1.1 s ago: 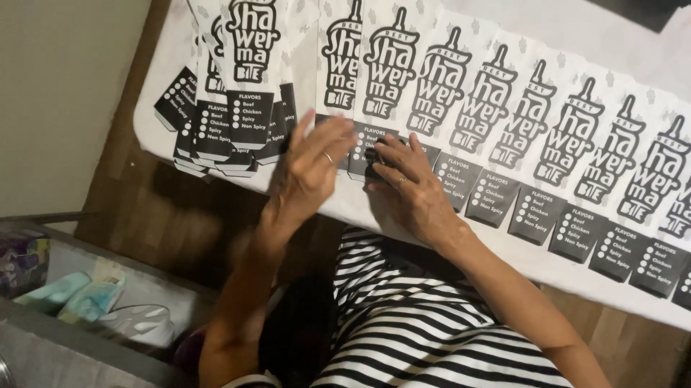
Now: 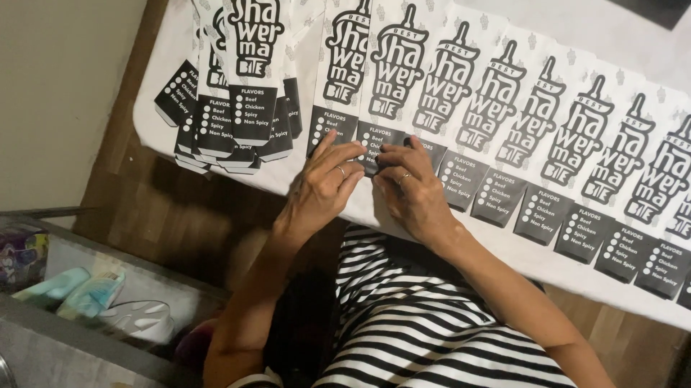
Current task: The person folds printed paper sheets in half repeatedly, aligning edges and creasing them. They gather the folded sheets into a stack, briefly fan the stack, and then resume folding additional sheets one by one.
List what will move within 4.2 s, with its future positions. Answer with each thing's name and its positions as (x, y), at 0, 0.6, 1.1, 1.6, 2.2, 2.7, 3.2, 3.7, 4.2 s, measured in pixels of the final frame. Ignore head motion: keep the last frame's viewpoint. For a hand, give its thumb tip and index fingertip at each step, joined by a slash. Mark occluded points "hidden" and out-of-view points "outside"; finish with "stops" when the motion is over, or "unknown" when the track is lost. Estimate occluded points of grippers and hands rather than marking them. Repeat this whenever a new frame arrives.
printed shawarma paper wrapper: (255, 56) (255, 56) (255, 56) (255, 56) (255, 56) (240, 48) (258, 49) (306, 58) (298, 64)
left hand: (367, 173)/(361, 170) (351, 162)/(360, 153) (335, 158)/(336, 137) (322, 169)/(324, 153) (318, 153)/(323, 149) (266, 122)/(238, 80) (239, 94)/(241, 87) (300, 124)/(300, 104) (281, 156)/(283, 138)
right hand: (374, 176)/(380, 177) (376, 176)/(377, 167) (377, 179)/(371, 160) (328, 172)/(333, 170) (333, 165)/(339, 159) (332, 167)/(336, 159) (332, 167)/(336, 159) (332, 169)/(331, 157) (289, 162)/(292, 147)

